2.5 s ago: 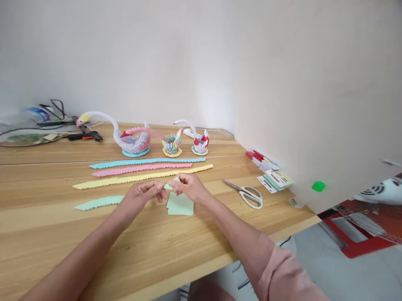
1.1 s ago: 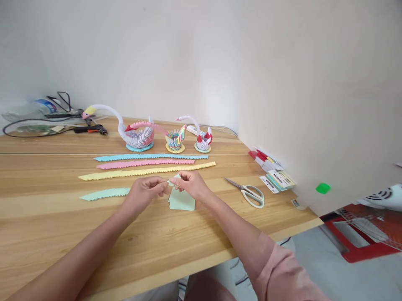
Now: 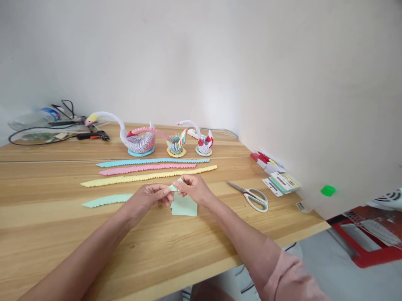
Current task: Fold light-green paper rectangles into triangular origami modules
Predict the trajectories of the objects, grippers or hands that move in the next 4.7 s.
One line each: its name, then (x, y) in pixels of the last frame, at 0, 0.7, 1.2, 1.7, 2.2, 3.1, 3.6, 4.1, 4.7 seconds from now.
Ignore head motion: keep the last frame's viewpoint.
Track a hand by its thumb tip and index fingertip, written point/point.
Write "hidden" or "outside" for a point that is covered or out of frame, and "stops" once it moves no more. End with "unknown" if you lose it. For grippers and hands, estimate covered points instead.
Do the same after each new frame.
light-green folded paper module: (175, 186) (176, 185) (175, 186) (176, 187) (174, 179) (166, 184) (168, 185) (169, 185) (172, 184)
left hand: (172, 189)/(172, 198) (170, 188)/(172, 198) (173, 189)/(172, 197) (172, 187)/(171, 196) (168, 183)/(167, 191) (167, 183)/(167, 191) (171, 187)/(169, 194) (172, 188)/(169, 194) (167, 182)/(170, 193)
right hand: (173, 183)/(179, 189) (174, 181)/(181, 188) (173, 184)/(179, 190) (174, 183)/(180, 191) (181, 174)/(172, 178) (176, 187)/(171, 186) (175, 185)/(176, 187) (174, 185)/(175, 178) (176, 182)/(172, 179)

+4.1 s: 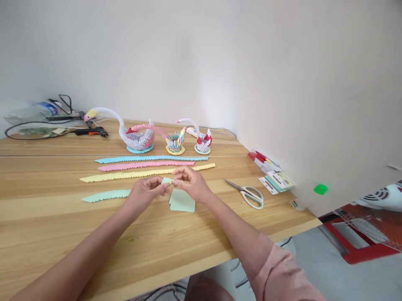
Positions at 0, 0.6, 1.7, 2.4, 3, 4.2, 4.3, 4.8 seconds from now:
left hand: (170, 185)/(168, 190) (165, 178)/(169, 189) (170, 183)/(168, 190) stops
right hand: (172, 182)/(173, 175) (174, 178)/(171, 176) (174, 179)/(179, 186) (174, 179)/(184, 185) (174, 179)/(185, 185) (172, 183)/(169, 186) (172, 186)/(167, 186) (175, 181)/(176, 187)

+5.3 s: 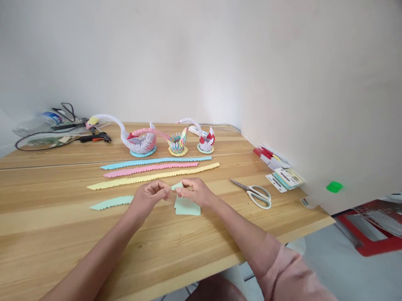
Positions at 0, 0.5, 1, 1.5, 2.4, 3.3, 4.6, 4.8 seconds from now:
right hand: (177, 189)/(180, 195) (177, 188)/(181, 192) (180, 179)/(181, 183) (178, 184)/(178, 177) (179, 185)/(176, 184) stops

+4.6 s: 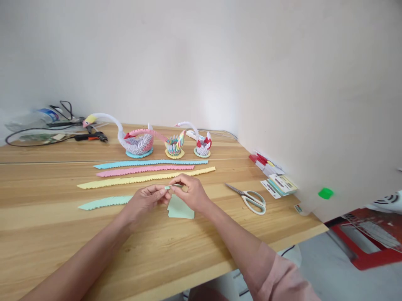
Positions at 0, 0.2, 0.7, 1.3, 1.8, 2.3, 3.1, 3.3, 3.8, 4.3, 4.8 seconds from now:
right hand: (172, 188)/(169, 185) (172, 188)/(168, 186) (170, 188)/(169, 187) (169, 189)/(168, 190) (170, 188)/(166, 190) (166, 195)/(164, 183) (172, 184)/(173, 188) (171, 184)/(174, 190) (171, 185)/(170, 193) (169, 189)/(171, 193) (175, 180)/(177, 185)

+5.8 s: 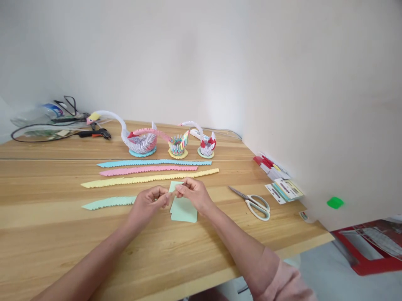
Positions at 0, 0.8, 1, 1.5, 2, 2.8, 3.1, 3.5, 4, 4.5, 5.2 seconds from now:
light-green folded paper module: (175, 186) (172, 187) (171, 188) (173, 189) (174, 188) (169, 191) (168, 191) (170, 192) stops
left hand: (172, 193)/(170, 201) (168, 189)/(167, 185) (168, 189)/(169, 179) (172, 194)/(172, 183) (171, 192)/(173, 192) (168, 194)/(172, 176) (169, 189)/(166, 172) (167, 193)/(170, 174) (170, 194)/(173, 175) (170, 195)/(176, 175) (172, 195)/(167, 168)
right hand: (176, 186)/(178, 190) (176, 189)/(172, 182) (177, 189)/(171, 182) (176, 190)/(171, 184) (176, 189)/(171, 185) (173, 192)/(171, 183) (172, 190)/(172, 189) (173, 191)/(173, 196) (175, 191)/(175, 197) (174, 192)/(175, 197) (177, 193)/(174, 183)

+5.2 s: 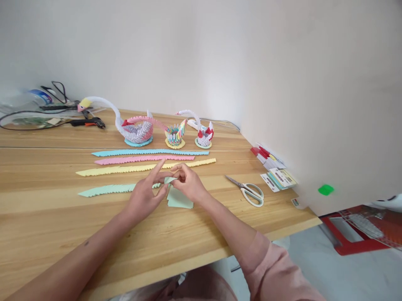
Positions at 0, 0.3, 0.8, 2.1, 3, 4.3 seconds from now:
left hand: (169, 183)/(164, 157) (165, 176)/(167, 168) (169, 181)/(170, 182) (164, 178)/(163, 187) (164, 176)/(164, 184) (167, 177)/(166, 184)
right hand: (173, 181)/(171, 172) (179, 176)/(169, 167) (174, 179)/(170, 171) (167, 179)/(170, 179) (168, 179)/(171, 180) (172, 174)/(173, 176)

